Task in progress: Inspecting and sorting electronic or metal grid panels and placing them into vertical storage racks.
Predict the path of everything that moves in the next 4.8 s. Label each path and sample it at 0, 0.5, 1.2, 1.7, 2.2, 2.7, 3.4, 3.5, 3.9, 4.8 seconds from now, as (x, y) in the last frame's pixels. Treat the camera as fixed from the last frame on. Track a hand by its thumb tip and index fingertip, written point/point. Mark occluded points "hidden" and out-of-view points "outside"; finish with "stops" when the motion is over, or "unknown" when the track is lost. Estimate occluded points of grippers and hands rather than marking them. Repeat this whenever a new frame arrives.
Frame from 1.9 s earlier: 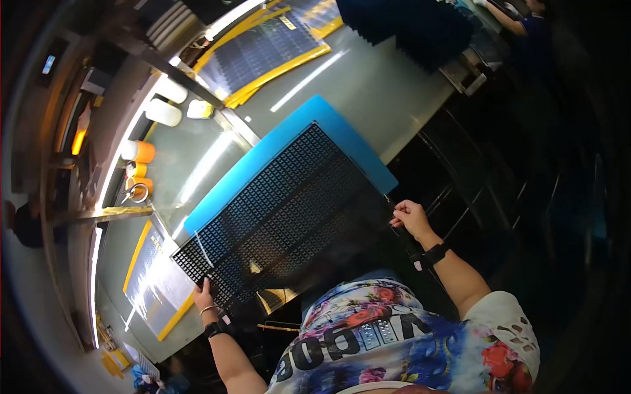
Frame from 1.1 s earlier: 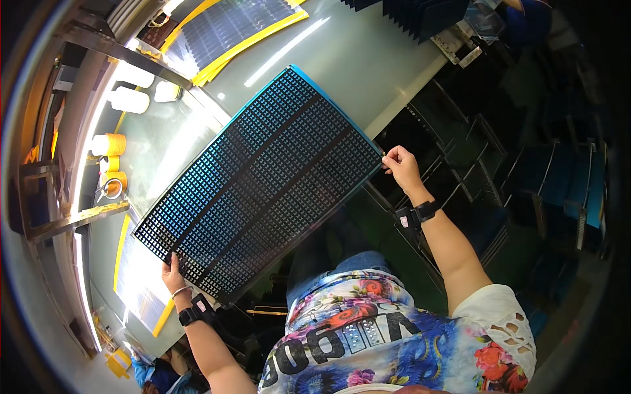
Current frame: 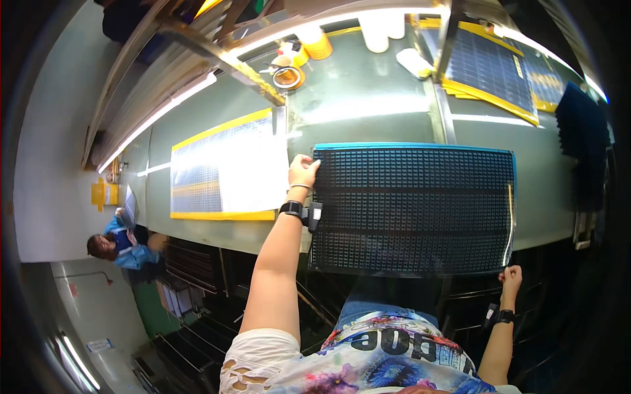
black grid-pattern film: (412, 210) (412, 206) (415, 201) (426, 203) (422, 203) (429, 193) (416, 194) (417, 195) (414, 196) (407, 206)
large blue panel: (412, 204) (412, 204) (412, 204) (412, 204) (412, 204) (423, 195) (395, 202) (395, 202) (392, 203) (405, 207)
left hand: (319, 163)/(309, 159) (325, 161)/(325, 146) (331, 161)/(319, 145) (329, 162)/(316, 146) (335, 157)/(312, 145) (325, 247)/(296, 232) (330, 257)/(332, 265) (330, 257)/(333, 265) (330, 258)/(332, 263) (319, 254)/(324, 256)
right hand: (507, 267)/(508, 269) (514, 273)/(515, 275) (514, 216)/(517, 193) (512, 170)/(515, 154) (522, 245)/(524, 228) (526, 258)/(521, 260) (538, 252)/(533, 257) (538, 251)/(533, 258) (537, 252)/(531, 259) (517, 259)/(517, 259)

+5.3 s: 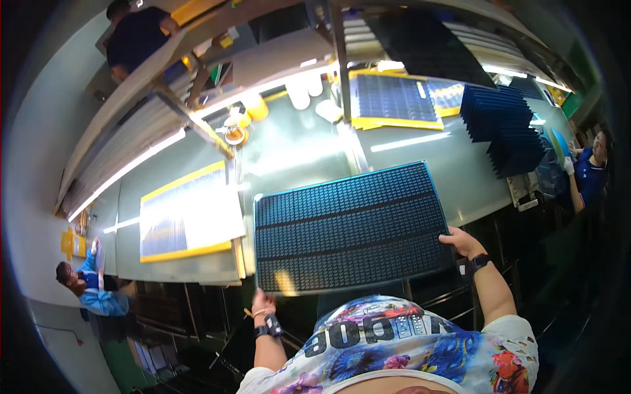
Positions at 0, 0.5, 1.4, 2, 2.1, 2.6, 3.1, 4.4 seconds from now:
black grid-pattern film: (353, 231) (387, 80) (450, 8) stops
large blue panel: (353, 231) (388, 79) (450, 8) stops
large blue panel: hidden hidden hidden hidden hidden hidden (453, 343) (532, 285)
left hand: (256, 288)/(259, 290) (201, 140)/(209, 122) (322, 240)/(326, 242) (379, 209)/(377, 212) (385, 213)/(383, 216) (349, 233)/(348, 231) (346, 245)/(345, 242) (416, 221)/(419, 230)
right hand: (442, 235)/(435, 233) (492, 212)/(492, 189) (428, 165)/(413, 157) (415, 332)/(415, 327) (422, 359)/(422, 355) (439, 375)/(437, 374) (435, 354)/(437, 355) (510, 330)/(514, 327)

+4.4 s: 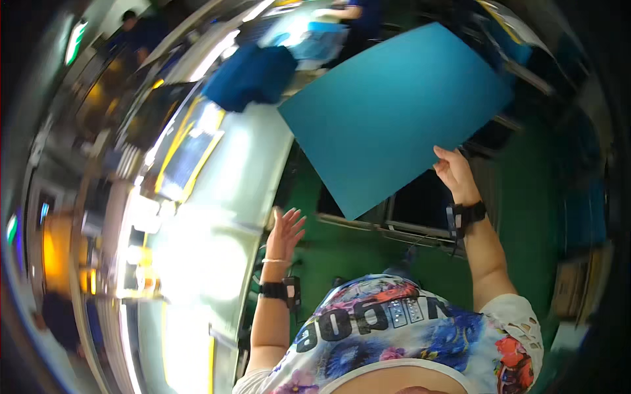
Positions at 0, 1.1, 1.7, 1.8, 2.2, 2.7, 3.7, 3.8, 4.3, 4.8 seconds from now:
large blue panel: (394, 113) (237, 274) (220, 270) stops
clear film with swirl pattern: hidden (165, 121) (219, 125) (243, 132) (247, 162) (231, 168) (186, 135) (183, 152) (238, 191) (191, 253)
large blue panel: hidden (162, 122) (217, 126) (243, 132) (248, 162) (230, 168) (239, 166) (236, 173) (234, 161) (234, 161)
left hand: (274, 217)/(292, 214) (217, 352)/(230, 355) (191, 246)/(200, 238) (205, 213)/(222, 199) (263, 197)/(269, 199) (249, 192)/(261, 185) (250, 184)/(261, 193) (249, 183)/(260, 190) (238, 216)/(241, 222) (221, 356)/(221, 355)
right hand: (434, 148)/(433, 141) (174, 121)/(181, 131) (288, 121)/(287, 120) (337, 135)/(335, 133) (349, 177)/(350, 175) (287, 208)/(283, 192) (226, 118)/(220, 123) (239, 136)/(230, 140) (253, 146)/(248, 149) (271, 218)/(265, 221)

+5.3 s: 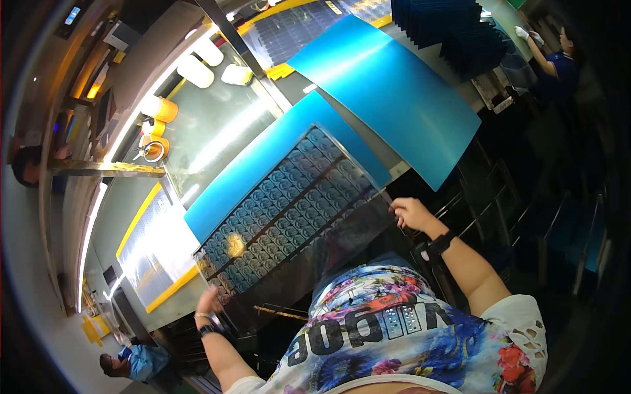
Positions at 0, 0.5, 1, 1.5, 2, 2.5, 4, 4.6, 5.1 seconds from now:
large blue panel: (284, 177) (284, 177) (284, 177) (284, 177) (284, 177) (284, 177) (281, 203) (284, 201) (203, 34)
clear film with swirl pattern: (291, 219) (288, 192) (287, 193) (274, 202) (272, 204) (274, 198) (280, 204) (282, 202) (182, 34)
left hand: (214, 282)/(219, 283) (173, 224)/(175, 223) (203, 223)/(200, 225) (202, 217)/(197, 214) (197, 218)/(192, 214) (202, 215)/(199, 211) (242, 284)/(239, 298) (242, 279)/(251, 280) (108, 246)/(111, 209)
right hand: (398, 211)/(395, 211) (396, 176)/(401, 175) (403, 175)/(408, 174) (413, 173)/(417, 173) (414, 175)/(418, 175) (413, 175)/(414, 167) (411, 197)/(405, 183) (403, 175)/(399, 174) (490, 161)/(480, 121)

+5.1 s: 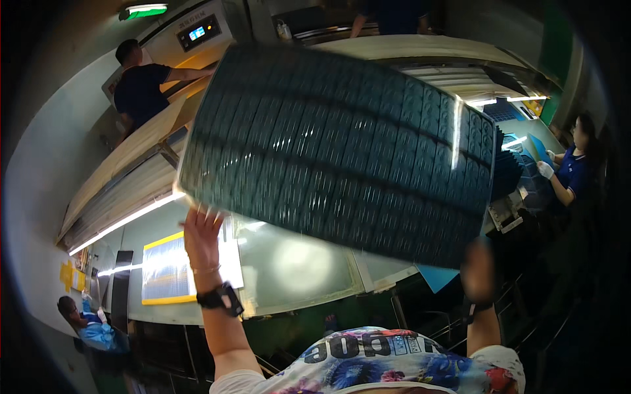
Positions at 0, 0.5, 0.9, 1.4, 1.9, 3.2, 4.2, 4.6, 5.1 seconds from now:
large blue panel: (340, 153) (394, 57) (397, 60) (397, 60) hidden hidden hidden hidden hidden
clear film with swirl pattern: (340, 153) (394, 57) (397, 60) (397, 60) hidden hidden hidden hidden hidden
large blue panel: (437, 276) (437, 276) (424, 209) (406, 232) (489, 288) (493, 389) (498, 373) (499, 370) hidden
left hand: (191, 223)/(205, 205) (405, 281)/(404, 289) (421, 262)/(424, 275) (362, 293)/(364, 284) (376, 301)/(382, 299) (313, 252)/(307, 251) (340, 273)/(334, 272) (339, 274)/(333, 274) (292, 287)/(291, 286)
right hand: (467, 250)/(465, 225) (420, 81)/(411, 80) (470, 233)/(461, 229) (479, 297)/(482, 289) (463, 337)/(459, 330) outside (447, 381)/(446, 383) (449, 378)/(449, 380) (457, 356)/(457, 357)

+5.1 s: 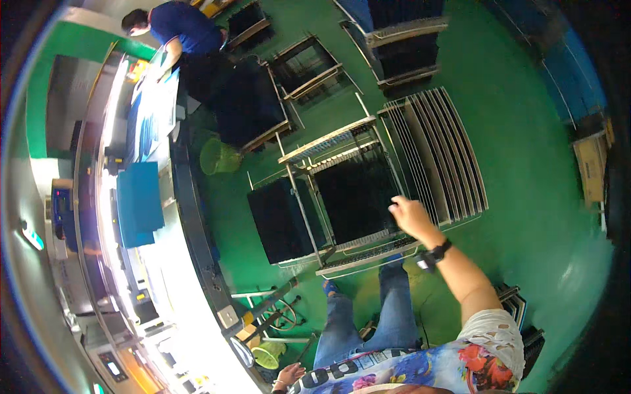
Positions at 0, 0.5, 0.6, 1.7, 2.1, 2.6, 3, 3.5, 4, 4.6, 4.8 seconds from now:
small blue panel: (386, 187) (376, 180) (376, 180) (380, 186) (208, 250) (182, 332) (207, 363) (227, 355) (207, 367) stops
small blue panel with black grid film: (107, 328) (107, 328) (107, 328) (107, 328) (107, 328) (107, 328) (107, 328) (115, 296) (167, 296) (190, 290) (190, 290)
left hand: (297, 367)/(298, 364) (324, 370)/(320, 365) (315, 363)/(314, 359) (310, 347)/(313, 343) (249, 338)/(261, 323) (232, 367)/(235, 356) (239, 371)/(238, 361) (258, 367)/(262, 359) (231, 357)/(235, 358) (220, 302)/(206, 305) (214, 305)/(206, 307)
right hand: (394, 207)/(397, 202) (380, 188)/(388, 191) (379, 179)/(389, 182) (388, 178)/(400, 176) (259, 271)/(258, 259) (212, 341)/(214, 342) (228, 354)/(225, 362) (121, 280)/(126, 279) (204, 274)/(207, 274) (238, 305)/(227, 302) (223, 304)/(221, 300)

